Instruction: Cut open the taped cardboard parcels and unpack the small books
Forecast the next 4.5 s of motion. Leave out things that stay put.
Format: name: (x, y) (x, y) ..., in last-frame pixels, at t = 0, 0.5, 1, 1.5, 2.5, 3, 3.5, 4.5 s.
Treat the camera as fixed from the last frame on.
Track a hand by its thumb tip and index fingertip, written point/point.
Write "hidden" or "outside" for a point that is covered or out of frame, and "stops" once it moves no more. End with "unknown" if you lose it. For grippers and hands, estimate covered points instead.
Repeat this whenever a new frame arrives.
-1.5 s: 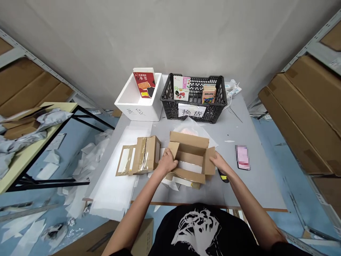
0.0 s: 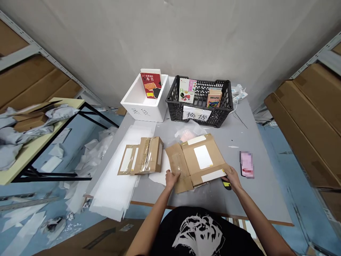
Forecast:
flattenable cardboard box with white labels: (197, 162) (204, 160) (122, 139) (179, 103) (168, 106) (165, 98) (166, 99) (168, 97)
oblong taped cardboard parcel: (150, 155) (150, 155) (150, 155) (150, 155) (150, 155) (150, 155) (150, 155) (160, 156)
left hand: (179, 173)/(171, 171) (179, 169)/(176, 168) (87, 166)/(84, 164) (150, 103)/(146, 101) (145, 113)/(139, 113) (139, 104)/(135, 104) (138, 105)/(135, 106) (156, 159)/(152, 153)
right hand: (224, 168)/(226, 166) (235, 173)/(236, 164) (170, 144)/(170, 141) (196, 116)/(196, 116) (192, 121)/(187, 124) (187, 112)/(184, 112) (187, 109)/(185, 112) (167, 163)/(168, 160)

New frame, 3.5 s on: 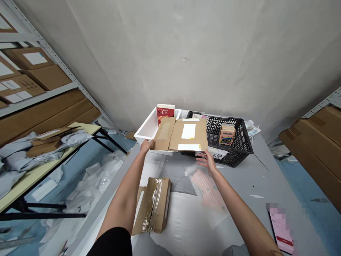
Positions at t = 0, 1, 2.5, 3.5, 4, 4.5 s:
oblong taped cardboard parcel: (156, 204) (172, 208) (215, 233) (214, 237) stops
black and yellow utility knife: outside outside (259, 234) (256, 245) (260, 247) (264, 251)
left hand: (153, 139)/(149, 140) (167, 212)/(162, 202) outside/(214, 228) outside/(213, 232) outside/(211, 230) outside/(213, 229)
right hand: (205, 149)/(202, 152) (180, 221)/(181, 215) (262, 248)/(257, 234) outside/(251, 239) outside/(255, 243) outside/(260, 250)

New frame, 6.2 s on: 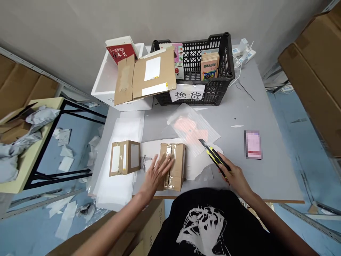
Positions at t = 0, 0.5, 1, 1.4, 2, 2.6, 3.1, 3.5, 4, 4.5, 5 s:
oblong taped cardboard parcel: (173, 166) (183, 156) (191, 147) (191, 148) (194, 151) (194, 151) (184, 153) (188, 157) (191, 157) stops
black and yellow utility knife: (215, 157) (222, 154) (215, 146) (213, 151) (218, 162) (222, 172) (219, 148) (221, 155) (221, 155) (221, 155) (218, 150)
left hand: (166, 174)/(176, 161) (179, 169)/(191, 150) (192, 161)/(186, 136) (191, 161)/(186, 138) (193, 163)/(189, 139) (193, 163)/(190, 139) (197, 154)/(183, 139) (182, 154)/(175, 144) (187, 155)/(180, 153) (185, 159)/(178, 154) (185, 152)/(177, 142)
right hand: (219, 163)/(217, 153) (225, 161)/(224, 149) (222, 156)/(215, 146) (221, 162)/(214, 149) (227, 174)/(218, 160) (235, 189)/(225, 172) (222, 160)/(218, 149) (201, 155)/(206, 147) (188, 154)/(206, 144) (196, 148)/(198, 140) (222, 154)/(227, 146)

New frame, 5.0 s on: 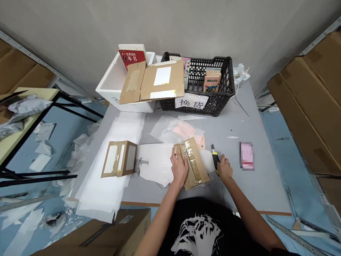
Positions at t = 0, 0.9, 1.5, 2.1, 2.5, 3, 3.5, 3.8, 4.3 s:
black and yellow utility knife: (215, 158) (186, 154) (187, 168) (203, 195) (219, 162) (229, 175) stops
left hand: (185, 157)/(178, 146) (184, 157)/(180, 147) (183, 157)/(180, 146) (183, 156)/(179, 146) (189, 161)/(180, 149) (188, 164)/(179, 154) (191, 165)/(179, 154) (186, 169)/(174, 153) (179, 165)/(177, 157)
right hand: (218, 162)/(223, 155) (192, 165)/(188, 152) (197, 181)/(193, 167) (223, 208)/(207, 187) (223, 173)/(218, 161) (191, 164)/(198, 151) (192, 163)/(196, 149) (202, 157)/(197, 155) (206, 159)/(204, 156)

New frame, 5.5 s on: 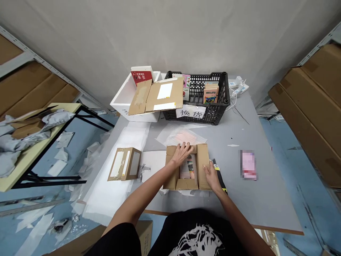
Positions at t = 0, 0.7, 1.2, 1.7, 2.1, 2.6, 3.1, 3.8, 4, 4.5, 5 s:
oblong taped cardboard parcel: (188, 168) (186, 169) (184, 160) (179, 164) (178, 164) (181, 164) (183, 161) (177, 162) (176, 147) (180, 136) (175, 133)
small orange books: (190, 169) (190, 167) (184, 155) (180, 158) (179, 158) (179, 158) (180, 164) hidden hidden hidden (181, 154)
white foam wrapping sheet: (184, 171) (184, 168) (179, 159) (176, 164) (178, 164) (175, 166) (179, 159) (176, 157) (176, 149) hidden hidden
left hand: (187, 153)/(194, 149) (190, 146)/(187, 148) (167, 150)/(167, 151) (163, 165)/(159, 157) (166, 155)/(170, 147) (167, 153)/(169, 151) (165, 154)/(168, 148) (155, 151)/(155, 149) (150, 144)/(155, 145) (163, 143)/(161, 138) (163, 145)/(158, 142)
right hand: (204, 165)/(204, 162) (203, 166)/(204, 158) (198, 159)/(198, 148) (191, 162)/(194, 154) (195, 153)/(193, 152) (195, 156)/(195, 152) (204, 155)/(203, 150) (196, 153)/(193, 151) (197, 152)/(191, 147) (198, 135)/(198, 130) (187, 145)/(194, 135)

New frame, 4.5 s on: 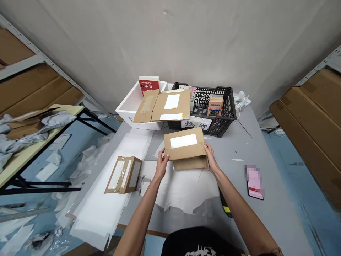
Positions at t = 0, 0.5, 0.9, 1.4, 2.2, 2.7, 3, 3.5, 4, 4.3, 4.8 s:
oblong taped cardboard parcel: (185, 147) (180, 144) (187, 154) (197, 142) (188, 178) (184, 178) (194, 187) (207, 189) (197, 184) (192, 193) (193, 197)
black and yellow utility knife: (225, 203) (225, 203) (225, 203) (225, 203) (225, 203) (225, 203) (225, 203) (225, 203) (225, 203) (225, 203) (219, 192)
white foam wrapping sheet: hidden hidden hidden (195, 156) (188, 176) (194, 177) (170, 146) (172, 147) (179, 148) stops
left hand: (168, 154)/(165, 148) (167, 156)/(162, 153) (166, 161)/(162, 155) (175, 133)/(174, 127) (176, 159)/(174, 154) (190, 170)/(193, 170) (145, 131)/(145, 131) (161, 147)/(160, 146) (169, 175)/(172, 171) (168, 181)/(171, 177) (173, 191)/(166, 186)
right hand: (205, 147)/(204, 142) (194, 158)/(200, 147) (203, 171)/(211, 158) unknown

